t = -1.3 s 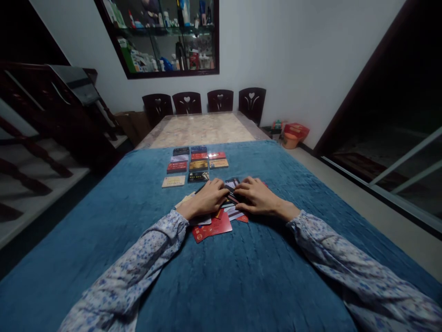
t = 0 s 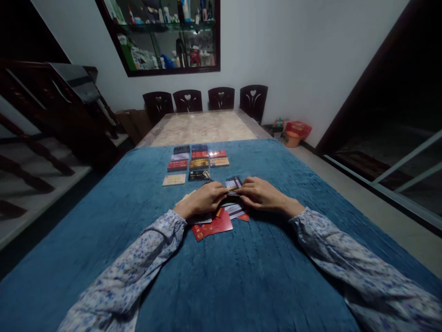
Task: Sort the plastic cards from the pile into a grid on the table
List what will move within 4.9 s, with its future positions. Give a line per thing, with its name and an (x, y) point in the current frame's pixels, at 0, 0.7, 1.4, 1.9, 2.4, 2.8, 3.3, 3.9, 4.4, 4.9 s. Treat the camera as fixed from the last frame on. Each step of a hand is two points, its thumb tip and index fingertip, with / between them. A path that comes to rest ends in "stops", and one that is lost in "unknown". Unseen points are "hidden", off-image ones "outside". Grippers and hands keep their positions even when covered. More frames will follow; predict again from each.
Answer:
black card with pale lettering: (231, 192) (232, 188) (232, 185) (231, 184) (231, 181) (230, 179) (229, 178) (212, 173) (198, 166) (187, 157)
left hand: (225, 196)/(231, 196) (222, 194)/(232, 185) (218, 191)/(230, 180) (216, 189)/(225, 182) (218, 189)/(225, 174) (217, 188)/(223, 171) (216, 185)/(221, 168) (199, 181)/(206, 165) (186, 175)/(192, 163) (178, 166)/(183, 156)
right hand: (240, 197)/(236, 197) (242, 187)/(234, 185) (243, 189)/(235, 180) (241, 190)/(235, 179) (242, 188)/(237, 174) (244, 187)/(238, 171) (241, 186)/(235, 169) (225, 180)/(218, 165) (208, 173)/(204, 161) (198, 163)/(194, 154)

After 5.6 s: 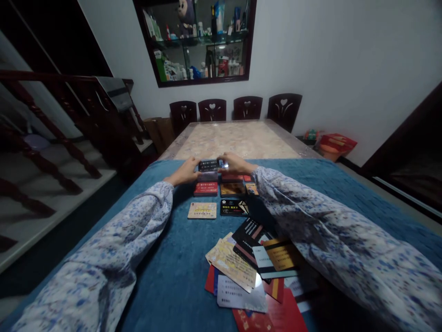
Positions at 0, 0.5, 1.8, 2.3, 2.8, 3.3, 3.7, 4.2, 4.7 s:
left hand: (200, 173)/(203, 164) (201, 171)/(204, 164) (202, 171)/(204, 167) (201, 170)/(205, 168) (200, 171)/(206, 167) (198, 163)/(201, 161) (200, 164)/(200, 167) (212, 176)/(213, 180) (227, 191)/(229, 196)
right hand: (218, 172)/(217, 163) (217, 169)/(217, 161) (218, 169)/(217, 162) (218, 169)/(218, 164) (218, 168)/(218, 163) (224, 163)/(224, 159) (233, 164)/(232, 164) (243, 177)/(242, 179) (255, 192)/(254, 194)

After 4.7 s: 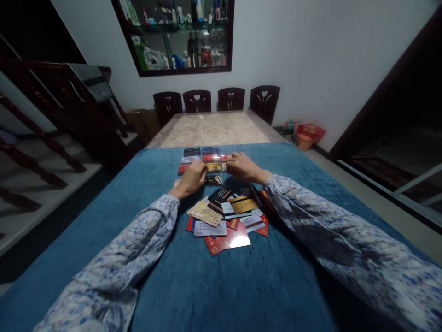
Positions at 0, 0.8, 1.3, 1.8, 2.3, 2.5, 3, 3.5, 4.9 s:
left hand: (205, 170)/(207, 174) (229, 194)/(231, 196) (241, 210)/(239, 203) (240, 214)/(237, 209) (242, 214)/(236, 215) (241, 212)/(236, 216) (229, 200)/(236, 201) (227, 199)/(236, 197) (228, 195)/(230, 196)
right hand: (227, 170)/(228, 172) (248, 189)/(250, 191) (249, 206)/(247, 199) (249, 209)/(245, 201) (252, 213)/(245, 206) (252, 210)/(246, 207) (253, 200)/(248, 200) (248, 200)/(250, 204) (234, 194)/(232, 192)

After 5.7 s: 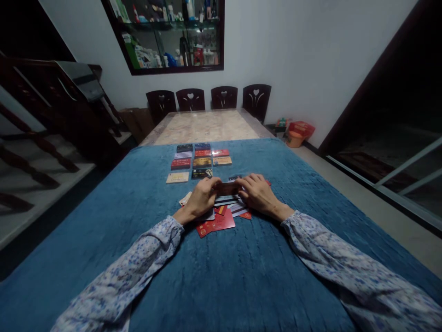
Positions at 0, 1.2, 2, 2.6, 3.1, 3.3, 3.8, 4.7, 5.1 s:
gold card: (228, 187) (228, 183) (214, 170) (202, 162) stops
left hand: (213, 191)/(221, 186) (214, 192)/(221, 179) (202, 179)/(208, 166) (194, 169)/(197, 164) (193, 167)/(195, 165) (193, 167)/(196, 165) (194, 168)/(197, 165) (194, 168)/(196, 166) (196, 164)/(197, 161)
right hand: (239, 190)/(233, 182) (236, 190)/(234, 176) (224, 176)/(219, 164) (212, 166)/(211, 164) (210, 164)/(209, 164) (211, 164)/(210, 164) (211, 165)/(210, 165) (212, 165)/(211, 165) (217, 162)/(212, 159)

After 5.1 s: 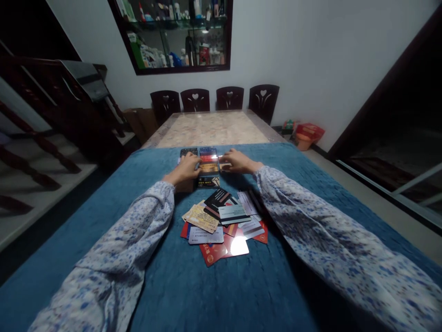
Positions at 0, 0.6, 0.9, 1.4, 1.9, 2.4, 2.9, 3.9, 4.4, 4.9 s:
pale lavender card: (247, 202) (247, 202) (247, 202) (247, 202) (245, 204) (241, 206) (242, 211) (241, 208) (238, 203) (235, 200)
left hand: (201, 170)/(202, 167) (214, 179)/(219, 180) (228, 194)/(230, 194) (250, 213)/(250, 209) (244, 215)/(241, 215) (241, 219)/(232, 216) (242, 220)/(234, 216) (226, 208)/(231, 210) (221, 205)/(233, 195) (219, 202)/(229, 195)
right hand: (224, 168)/(218, 164) (242, 176)/(241, 179) (251, 189)/(249, 191) (257, 199)/(244, 197) (252, 204)/(245, 204) (248, 209)/(245, 208) (248, 210)/(239, 205) (249, 201)/(242, 201) (250, 199)/(241, 193) (247, 202)/(239, 191)

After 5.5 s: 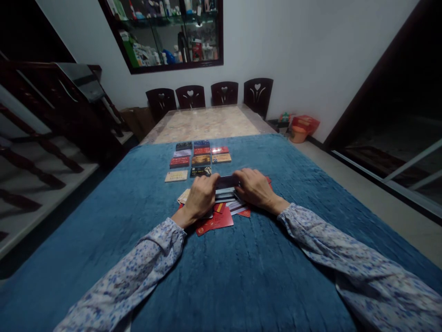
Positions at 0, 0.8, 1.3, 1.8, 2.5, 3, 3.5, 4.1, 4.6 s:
pale lavender card: (227, 182) (228, 181) (220, 182) (201, 173) (183, 156) stops
left hand: (211, 187)/(219, 179) (213, 186)/(219, 175) (207, 189)/(211, 175) (188, 182)/(194, 168) (174, 164)/(178, 156) (174, 159)/(178, 154) (175, 160)/(180, 158) (175, 161)/(179, 160) (176, 161)/(181, 157)
right hand: (236, 184)/(232, 177) (236, 185)/(232, 176) (229, 186)/(222, 174) (212, 178)/(203, 166) (194, 161)/(191, 154) (191, 156)/(190, 152) (192, 157)/(190, 155) stops

